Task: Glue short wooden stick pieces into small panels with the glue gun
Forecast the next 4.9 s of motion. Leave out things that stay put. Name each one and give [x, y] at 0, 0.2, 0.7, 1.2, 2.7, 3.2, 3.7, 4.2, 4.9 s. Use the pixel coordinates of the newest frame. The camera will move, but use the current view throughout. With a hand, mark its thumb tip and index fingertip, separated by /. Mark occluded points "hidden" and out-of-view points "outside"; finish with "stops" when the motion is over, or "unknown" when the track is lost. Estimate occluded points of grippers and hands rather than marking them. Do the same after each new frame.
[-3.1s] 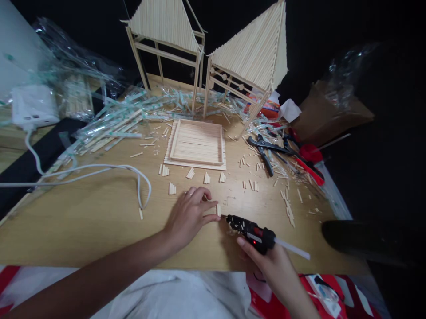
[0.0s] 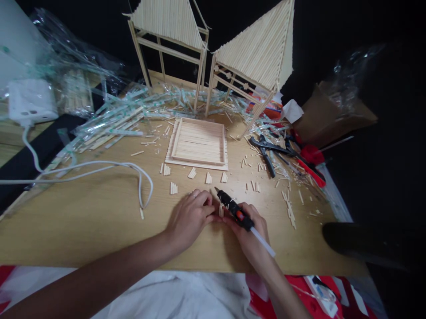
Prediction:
black hot glue gun: [235, 210] [235, 210] [239, 212] [266, 185] [255, 231] [255, 228] [257, 234] [244, 211] [240, 205]
short wooden stick piece: [247, 187] [247, 187] [247, 187] [246, 186] [229, 209] [229, 209] [229, 209] [229, 213] [227, 210]
left hand: [218, 216]/[213, 215] [218, 216]/[212, 215] [219, 217]/[214, 214] [221, 218]/[220, 207] [220, 217]/[220, 205] [221, 218]/[220, 205] [221, 218]/[220, 205] [220, 217]/[219, 206] [220, 218]/[218, 209]
right hand: [228, 217]/[232, 215] [228, 218]/[232, 215] [230, 216]/[231, 216] [252, 192]/[255, 186] [243, 237]/[241, 232] [242, 233]/[240, 231] [246, 241]/[245, 239] [234, 221]/[238, 215] [231, 215]/[234, 209]

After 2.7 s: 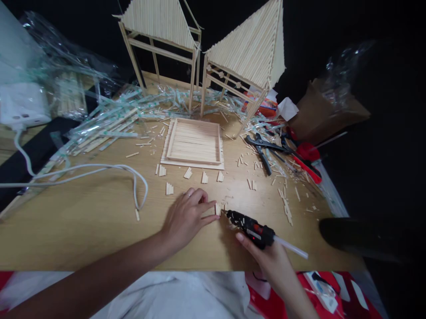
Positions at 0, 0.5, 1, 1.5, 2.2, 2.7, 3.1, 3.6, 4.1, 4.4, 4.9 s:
black hot glue gun: [251, 229] [250, 226] [252, 232] [240, 209] [236, 204] [235, 202] [234, 205] [232, 206] [238, 207] [234, 206] [256, 202]
left hand: [217, 216]/[216, 205] [217, 217]/[216, 204] [217, 217]/[216, 204] [216, 216]/[215, 205] [216, 217]/[214, 208] [217, 217]/[213, 209] [216, 216]/[211, 210] [216, 216]/[210, 212] [216, 216]/[212, 210] [215, 215]/[212, 210] [216, 216]/[216, 204]
right hand: [239, 235]/[237, 230] [238, 231]/[236, 230] [242, 239]/[241, 237] [230, 220]/[234, 213] [227, 214]/[230, 208] [229, 213]/[230, 208] [226, 214]/[229, 210] [226, 215]/[230, 213] [226, 216]/[229, 210] [226, 216]/[228, 210] [238, 207]/[241, 200]

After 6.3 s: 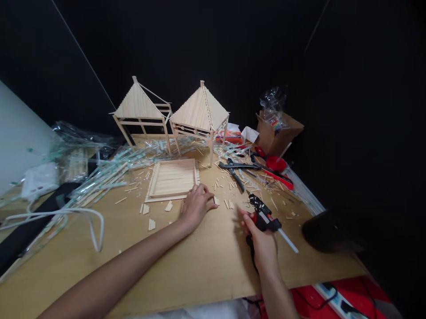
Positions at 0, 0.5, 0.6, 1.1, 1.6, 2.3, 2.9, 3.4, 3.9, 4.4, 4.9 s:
black hot glue gun: [262, 214] [261, 214] [262, 214] [261, 213] [253, 214] [238, 248] [235, 246] [238, 255] [240, 258] [245, 200] [238, 197]
small wooden stick panel: [181, 227] [172, 226] stops
short wooden stick piece: [226, 204] [226, 204] [226, 204] [227, 205] [208, 236] stops
left hand: [217, 205]/[215, 198] [220, 208]/[219, 197] [224, 209]/[222, 200] [230, 209]/[226, 203] [208, 241]/[208, 229] [208, 244]/[209, 232] stops
right hand: [245, 215]/[250, 214] [244, 214]/[249, 215] [244, 214]/[249, 214] [244, 214]/[248, 214] [240, 217]/[239, 215] [228, 256]/[227, 250] [225, 253]/[225, 248] [228, 261]/[230, 267] [232, 266]/[234, 273] [235, 209]/[238, 204] [230, 208]/[233, 201]

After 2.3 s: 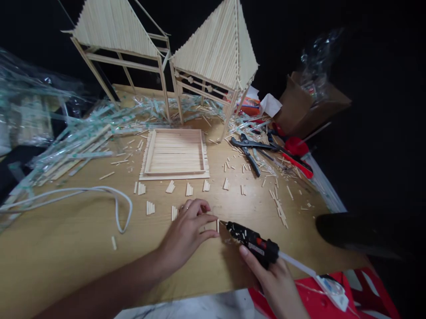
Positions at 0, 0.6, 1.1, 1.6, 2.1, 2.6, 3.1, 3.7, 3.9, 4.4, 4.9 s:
black hot glue gun: [253, 242] [251, 241] [253, 249] [256, 254] [265, 189] [254, 184] [234, 221] [232, 222] [233, 222] [235, 223] [237, 221]
short wooden stick piece: [242, 190] [242, 190] [242, 190] [242, 190] [242, 190] [241, 189] [220, 225] stops
left hand: [218, 234]/[219, 220] [218, 232]/[218, 220] [219, 233]/[218, 220] [219, 232]/[218, 220] [219, 232]/[218, 220] [218, 234]/[217, 221] [217, 230]/[214, 225] [215, 229]/[214, 227] [215, 229]/[214, 228] [216, 230]/[214, 227] [218, 231]/[215, 223]
right hand: [243, 252]/[238, 240] [240, 249]/[236, 239] [243, 257]/[241, 258] [248, 263]/[246, 266] [252, 199]/[254, 191] [243, 194]/[245, 186] [224, 232]/[228, 226] [223, 233]/[227, 227] [224, 235]/[228, 229] [225, 231]/[226, 227] [223, 228]/[226, 219]

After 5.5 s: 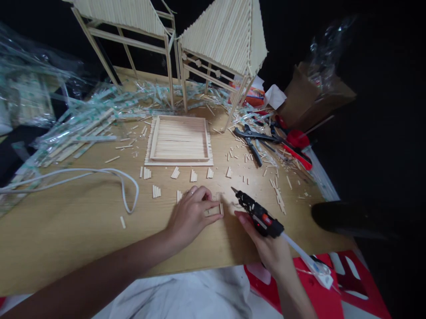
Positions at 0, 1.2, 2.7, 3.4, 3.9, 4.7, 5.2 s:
black hot glue gun: [258, 214] [253, 227] [256, 234] [258, 174] [258, 173] [260, 174] [258, 177]
right hand: [243, 218]/[240, 212] [241, 232]/[240, 234] [243, 241]/[243, 247] [246, 182]/[249, 175] [246, 183]/[249, 176] [247, 184]/[250, 175] [245, 188]/[247, 181]

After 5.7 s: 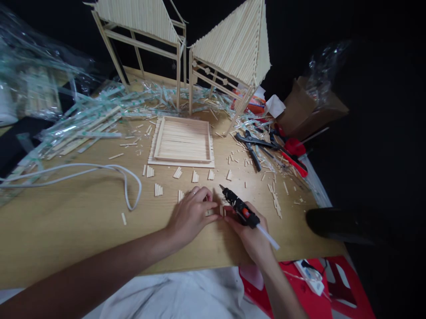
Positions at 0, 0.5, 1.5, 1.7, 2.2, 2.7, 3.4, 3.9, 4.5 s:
black hot glue gun: [240, 207] [239, 209] [242, 205] [246, 206] [257, 232] [254, 230] [255, 233] stops
right hand: [228, 215]/[231, 208] [228, 217]/[230, 211] [229, 214]/[232, 211] [233, 211]/[234, 207] [246, 237]/[240, 233] [243, 234]/[240, 227] [243, 236]/[242, 242] [244, 237]/[242, 238] [243, 240]/[244, 245]

